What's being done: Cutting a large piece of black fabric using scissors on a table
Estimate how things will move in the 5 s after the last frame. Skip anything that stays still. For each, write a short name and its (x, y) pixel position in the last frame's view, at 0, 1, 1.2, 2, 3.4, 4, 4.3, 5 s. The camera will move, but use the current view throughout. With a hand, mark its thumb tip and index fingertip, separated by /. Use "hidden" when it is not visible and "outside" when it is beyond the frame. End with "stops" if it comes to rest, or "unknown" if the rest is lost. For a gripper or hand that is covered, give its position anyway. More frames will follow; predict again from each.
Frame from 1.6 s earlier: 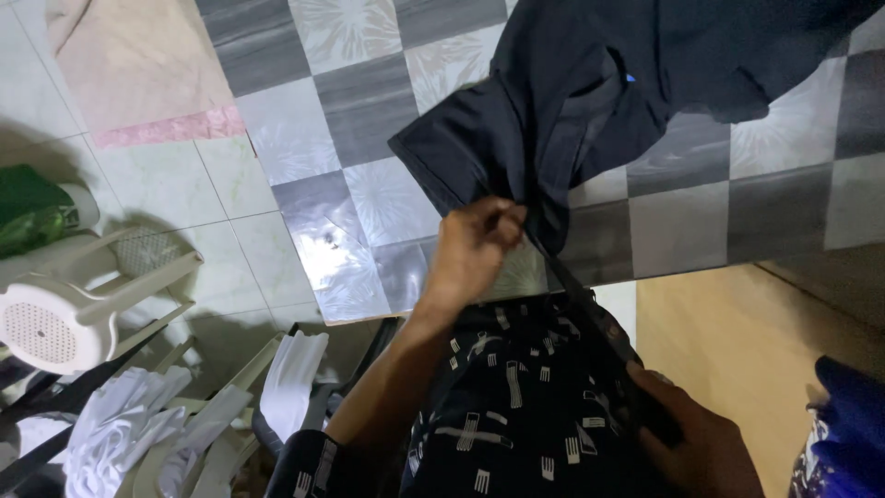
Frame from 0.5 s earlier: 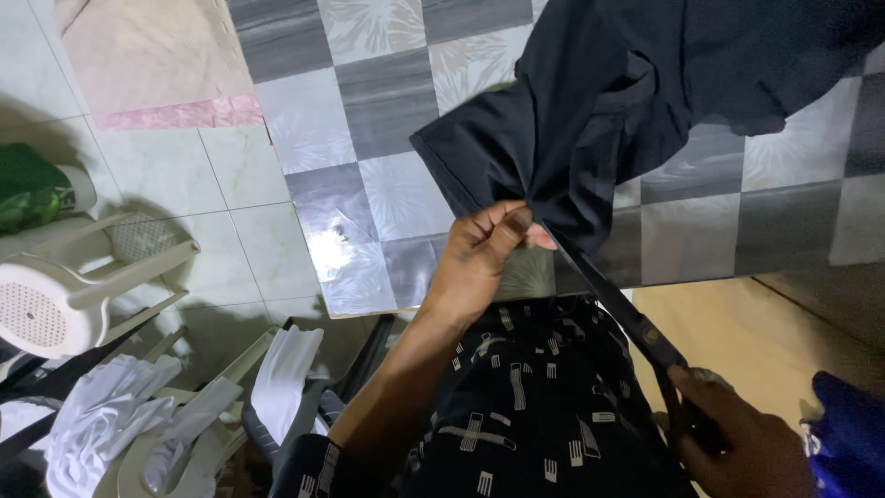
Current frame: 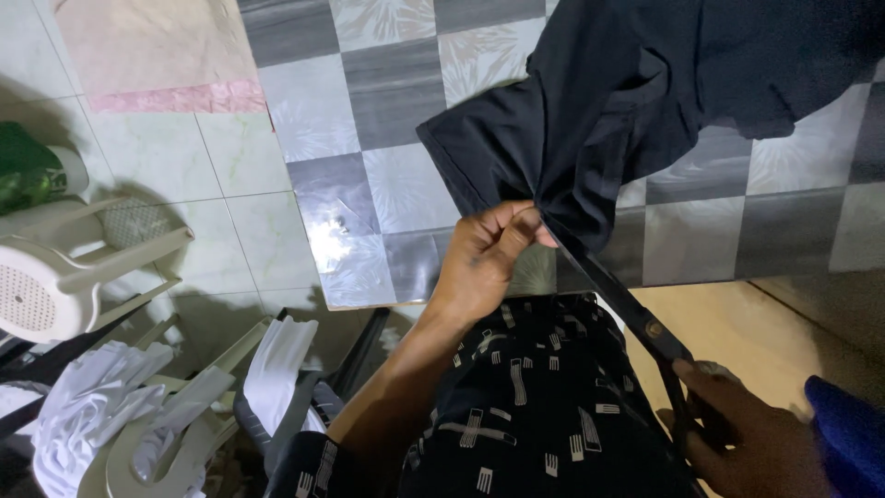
large black scissors: (653, 332) (625, 339) (626, 338) (622, 339) (656, 338) (653, 340) (650, 338) (634, 343)
left hand: (537, 213)/(554, 245) (545, 212)/(558, 213) (546, 215)/(557, 213) (544, 222)/(554, 222) (530, 184)/(548, 198) (547, 194)/(553, 194) (550, 201)/(557, 197) (552, 214)/(555, 206)
right hand: (676, 429)/(678, 371) (671, 446)/(651, 377) (661, 444)/(657, 378) (647, 442)/(650, 375) (675, 435)/(685, 378) (678, 442)/(686, 384) (698, 455)/(685, 379) (677, 458)/(670, 382)

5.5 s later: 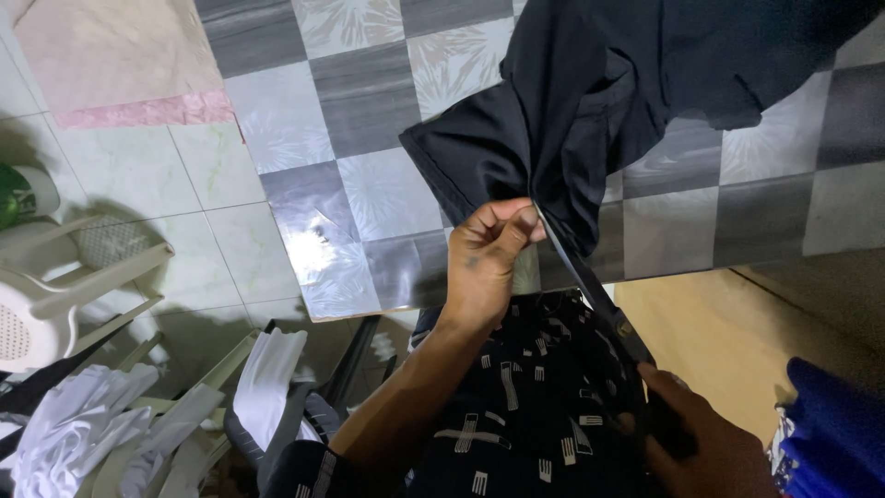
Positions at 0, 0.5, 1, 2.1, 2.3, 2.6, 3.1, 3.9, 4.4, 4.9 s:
large black scissors: (619, 329) (614, 335) (607, 334) (627, 326) (628, 325) (631, 325) (627, 331) (609, 328) (604, 332) (596, 331)
left hand: (530, 212)/(534, 206) (530, 225)/(534, 220) (529, 226)/(532, 221) (523, 193)/(537, 201) (529, 196)/(539, 206) (538, 202)/(553, 202) (537, 211)/(550, 212) (535, 219)/(546, 228) (540, 220)/(553, 223) (548, 226)/(560, 226)
right hand: (645, 435)/(646, 365) (645, 450)/(641, 371) (629, 432)/(635, 369) (660, 441)/(655, 363) (661, 436)/(658, 356) (654, 423)/(659, 354) (652, 436)/(656, 369) (637, 434)/(639, 360) (634, 446)/(629, 364) (615, 431)/(625, 364)

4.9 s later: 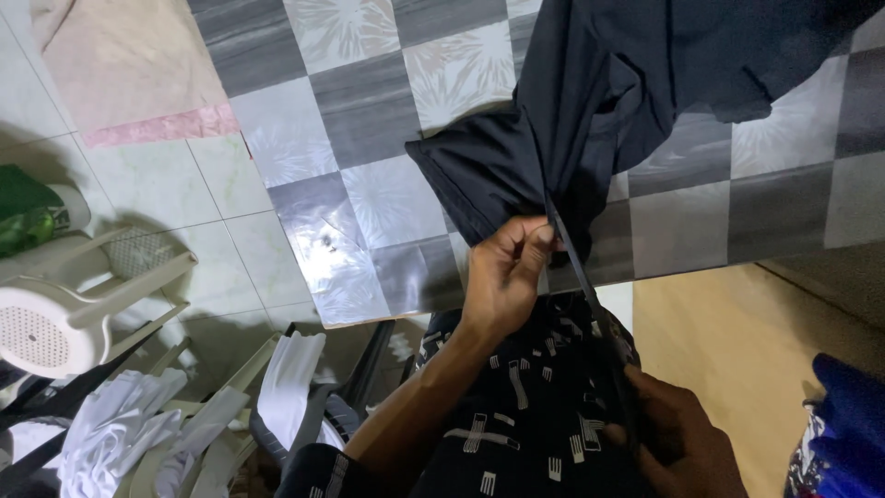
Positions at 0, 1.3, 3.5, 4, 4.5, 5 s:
black fabric garment: (629, 86) (633, 81) (660, 9) (625, 63) (623, 85) (615, 83)
large black scissors: (604, 332) (601, 309) hidden (618, 321) (612, 331) (599, 318)
left hand: (546, 231)/(560, 229) (557, 249)/(569, 255) (485, 207)/(474, 207) (470, 227)/(472, 221) (491, 236)/(505, 249) (496, 246)/(511, 246)
right hand: (626, 434)/(634, 365) (599, 398)/(620, 337) unknown

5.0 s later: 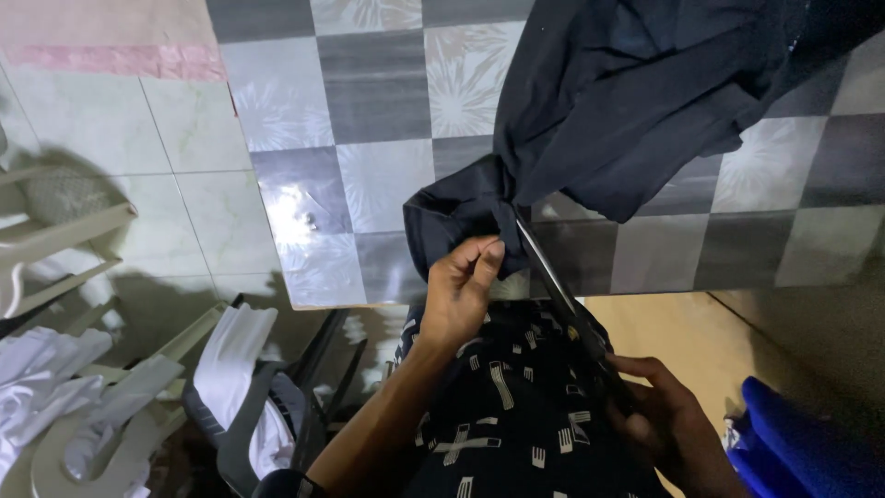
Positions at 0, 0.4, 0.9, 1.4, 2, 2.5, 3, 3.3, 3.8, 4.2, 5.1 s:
black fabric garment: (636, 104) (640, 101) (642, 100) (640, 102) (663, 68) (625, 61) (612, 56) (610, 60) (604, 70) (601, 70) (602, 84)
large black scissors: (584, 329) (592, 334) (594, 340) (589, 343) (638, 289) (684, 193) (706, 180) (681, 240) (586, 314) (598, 311) (592, 324)
left hand: (498, 248)/(511, 248) (500, 255)/(512, 252) (507, 260)/(517, 255) (505, 268)/(518, 267) (456, 168)/(456, 177) (457, 188)/(432, 190) (366, 186)/(362, 189) (485, 168)/(444, 179) (455, 222)/(467, 215) (470, 231)/(480, 213) (488, 253)/(499, 237)
right hand: (631, 420)/(606, 367) (636, 420)/(613, 370) (638, 427)/(614, 373) (624, 429)/(615, 379) (671, 384)/(665, 352) (684, 280)/(707, 226) (701, 276)/(730, 219) (689, 331)/(709, 271) (630, 399)/(620, 330) (641, 403)/(633, 335) (629, 419)/(625, 354)

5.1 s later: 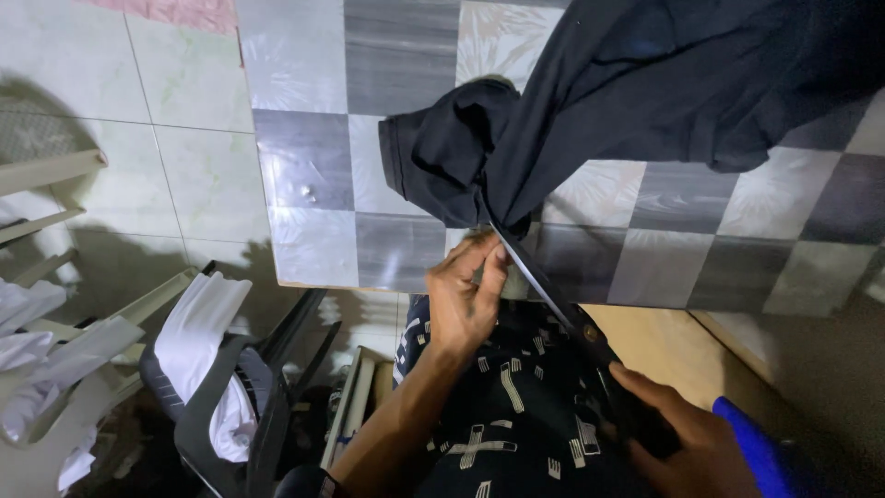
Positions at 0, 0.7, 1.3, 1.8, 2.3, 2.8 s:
black fabric garment: (636, 90) (646, 87) (640, 79) (640, 74) stops
large black scissors: (586, 333) (589, 329) (601, 316) (603, 312) (600, 311) (584, 315)
left hand: (499, 251)/(510, 236) (497, 203)/(502, 220) (476, 206)/(493, 232) (477, 210)/(497, 232) (470, 207)/(488, 218) (464, 209)/(478, 209)
right hand: (615, 432)/(616, 366) (624, 420)/(618, 361) (630, 407)/(631, 345) (637, 401)/(637, 339) (638, 400)/(632, 339) (631, 419)/(613, 347)

